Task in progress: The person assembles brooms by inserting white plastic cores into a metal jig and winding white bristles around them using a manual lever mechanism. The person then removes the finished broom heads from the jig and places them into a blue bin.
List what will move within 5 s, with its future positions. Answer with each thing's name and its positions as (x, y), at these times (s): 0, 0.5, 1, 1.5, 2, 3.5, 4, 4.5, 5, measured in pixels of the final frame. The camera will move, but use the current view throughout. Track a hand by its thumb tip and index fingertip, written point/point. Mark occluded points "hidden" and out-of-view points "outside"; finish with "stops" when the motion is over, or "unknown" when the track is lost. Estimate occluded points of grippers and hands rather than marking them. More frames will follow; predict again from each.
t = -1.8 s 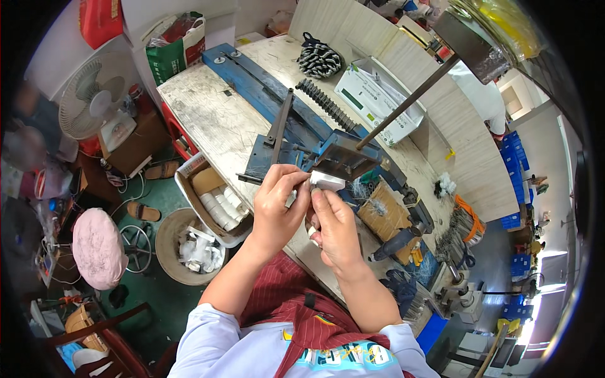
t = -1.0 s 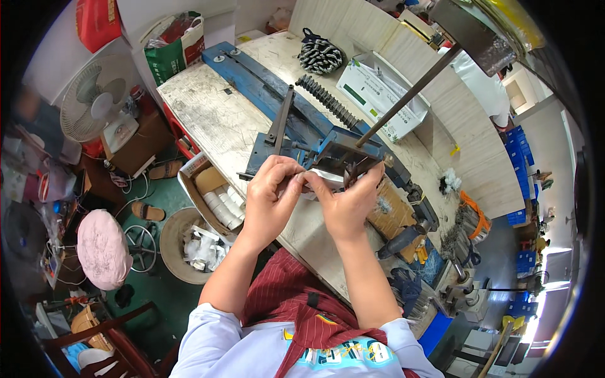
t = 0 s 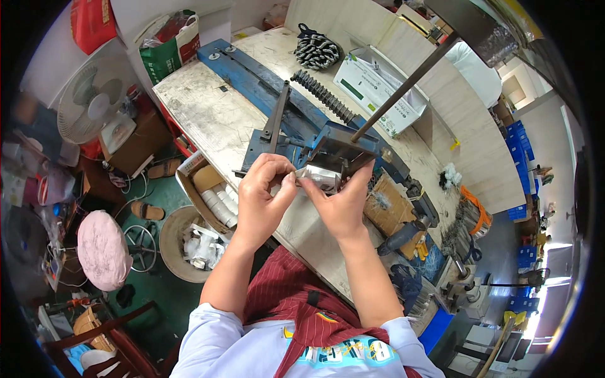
red-handled snips: hidden hidden hidden hidden hidden (339, 228) (342, 229) (344, 231) (311, 272)
white paper wrapper strip: (320, 176) (318, 175) (318, 174) (296, 172) (200, 188) hidden hidden hidden hidden
round bundle of white bristles: hidden hidden hidden hidden hidden hidden (238, 194) (226, 203) (278, 258)
white paper wrapper strip: hidden hidden hidden hidden hidden hidden hidden (226, 203) (279, 260)
left hand: (289, 176)/(291, 172) (289, 177)/(288, 171) (300, 174)/(294, 174) (279, 160)/(282, 176) (169, 171)/(173, 182) (200, 162)/(201, 161) (251, 193)/(252, 185) (234, 209)/(229, 195) (272, 262)/(286, 238)
right hand: (303, 178)/(362, 140) (302, 176)/(344, 144) (304, 176)/(350, 143) (301, 178)/(348, 139) (303, 179)/(349, 135) (327, 225)/(339, 207) (335, 232)/(344, 215) (334, 226)/(339, 211) (314, 276)/(304, 269)

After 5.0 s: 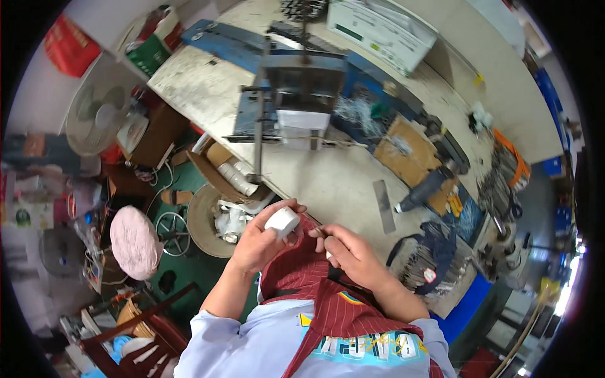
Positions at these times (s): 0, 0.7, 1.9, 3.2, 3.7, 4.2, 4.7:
red-handled snips: (323, 236) (328, 248) (423, 185) outside outside (390, 45) (321, 167)
round bundle of white bristles: (282, 223) (317, 233) (303, 214) (302, 109) (303, 98) (296, 105) (296, 105)
white paper wrapper strip: (284, 225) (316, 233) (300, 214) (302, 112) (304, 100) (295, 106) (295, 106)
weighted metal press rod: (305, 33) (305, 33) (305, 33) outside outside outside outside
left hand: (272, 229)/(293, 200) (315, 249)/(321, 210) (297, 231)/(305, 185) (323, 139)/(290, 115) (336, 122)/(291, 104) (297, 134)/(273, 118) (284, 119)/(280, 108)
right hand: (325, 240)/(316, 233) (337, 246)/(319, 262) (398, 185)/(391, 174) outside outside (340, 21)/(346, 0) (311, 140)/(297, 157)

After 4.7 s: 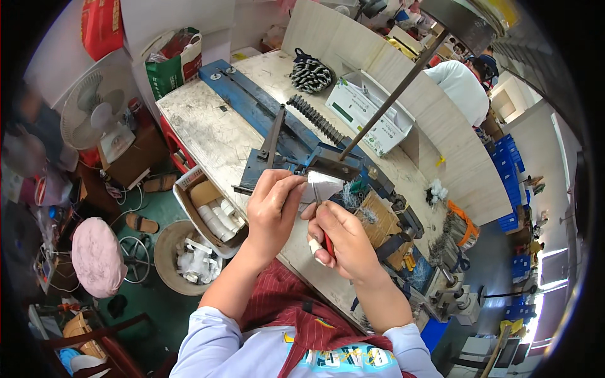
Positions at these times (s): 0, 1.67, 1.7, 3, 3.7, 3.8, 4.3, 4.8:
red-handled snips: (324, 227) (311, 197) (313, 197) hidden hidden hidden hidden hidden
white paper wrapper strip: (323, 181) (324, 183) (324, 184) (322, 181) (320, 181) (320, 182) (315, 182) (310, 180)
left hand: (299, 186)/(300, 178) (298, 182)/(299, 175) (297, 181)/(298, 175) (288, 183)/(291, 180) (291, 185)/(290, 183) (292, 183)/(290, 181) (287, 183)/(284, 190) (281, 172)/(283, 183)
right hand: (322, 206)/(305, 216) (311, 196)/(305, 208) (312, 198)/(305, 209) (303, 184)/(350, 152) (303, 187)/(346, 151) stops

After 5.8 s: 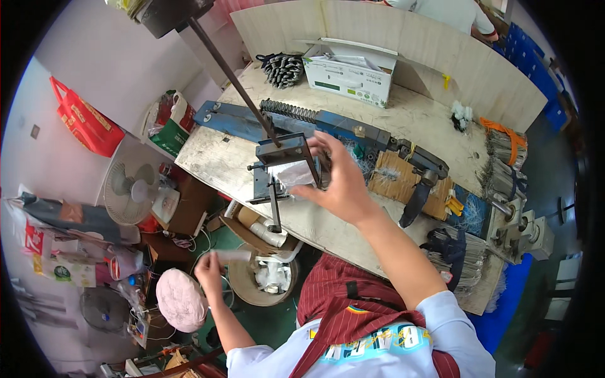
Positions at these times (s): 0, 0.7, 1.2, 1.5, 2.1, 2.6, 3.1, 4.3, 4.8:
red-handled snips: (323, 163) (361, 216) (358, 230) (366, 242) (350, 254) (357, 253) (361, 212) (354, 205) (354, 205)
dark metal feed lever: (272, 189) (272, 189) (272, 189) (272, 189) (240, 194) (278, 203) stops
left hand: (213, 252)/(218, 258) (285, 136)/(235, 117) (273, 136)/(241, 111) (256, 207)/(233, 192) (231, 225)/(230, 224) (281, 227)/(274, 227) (282, 234)/(271, 228) (339, 248)/(340, 239) (449, 346)/(469, 311)
right hand: (294, 188)/(317, 134) (349, 223)/(361, 199) (351, 235)/(360, 214) (360, 249)/(365, 234) (352, 263)/(352, 249) (356, 263)/(359, 247) (371, 226)/(370, 209) (381, 245)/(385, 234) (388, 241)/(390, 234)

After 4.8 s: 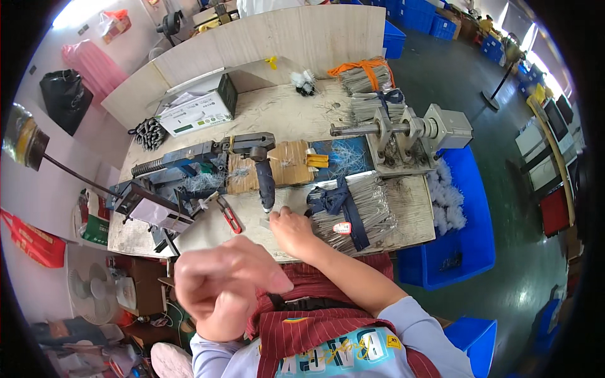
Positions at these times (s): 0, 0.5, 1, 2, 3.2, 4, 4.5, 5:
flat rectangular metal plate: (268, 218) hidden hidden (410, 200) (395, 209) hidden hidden (401, 127)
single folded metal wire: hidden hidden hidden hidden hidden (370, 199) (413, 176) (386, 149)
left hand: (233, 293)/(234, 246) (225, 252)/(230, 241) (252, 257)/(256, 249) (313, 241)/(303, 210) (331, 222)/(324, 195) (349, 251)/(348, 205) (306, 211)/(308, 197) (292, 140)/(289, 139)
right hand: (282, 229)/(280, 222) (408, 291)/(406, 288) (505, 354)/(508, 361) (396, 198)/(401, 200) (385, 213)/(383, 202) (377, 201)/(387, 199) (431, 167)/(441, 165) (385, 140)/(382, 142)

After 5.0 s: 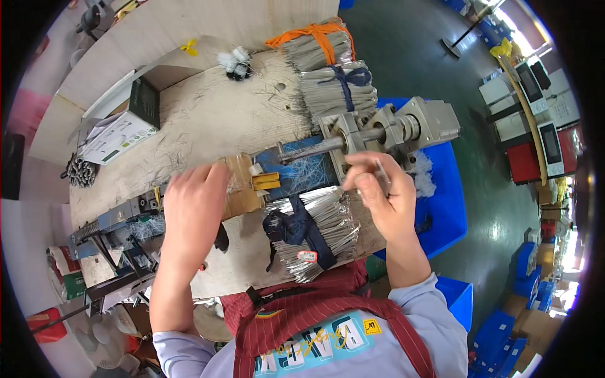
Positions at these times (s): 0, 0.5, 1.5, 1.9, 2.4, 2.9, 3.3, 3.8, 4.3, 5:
flat rectangular metal plate: (383, 174) (294, 154) (227, 185) (214, 192) (214, 186) (229, 243) (270, 181) (283, 182) (283, 185) (340, 157)
single folded metal wire: (354, 178) (302, 179) (221, 183) (228, 180) (237, 177) (247, 174) stops
metal clamp with cloth-wrapped handle: (191, 198) (196, 197) (195, 197) (196, 197) (172, 201) (195, 199) (187, 198) stops
yellow bristle clip: (267, 180) (267, 180) (267, 180) (267, 180) (267, 180) (267, 180) (271, 186) (275, 192) (275, 195) (305, 172)
small tuft of white bristles: hidden hidden (155, 257) (155, 257) (155, 257) (155, 257) (155, 257) (158, 258) (161, 266) (259, 164)
left hand: (228, 176)/(223, 173) (223, 158)/(217, 155) (197, 228)/(193, 222) (238, 220)/(232, 214) (181, 261)/(196, 254) (251, 238)/(237, 228) (189, 269)/(193, 267) (169, 255)/(180, 255) (171, 265)/(183, 272) (268, 169)/(281, 184)
right hand: (356, 175)/(349, 171) (297, 158)/(292, 135) (242, 178)/(249, 174) (230, 185)/(237, 179) (222, 190)/(233, 183) (247, 242)/(249, 230) (288, 172)/(275, 159) (296, 184)/(287, 175) (297, 187)/(285, 177) (314, 171)/(307, 163)

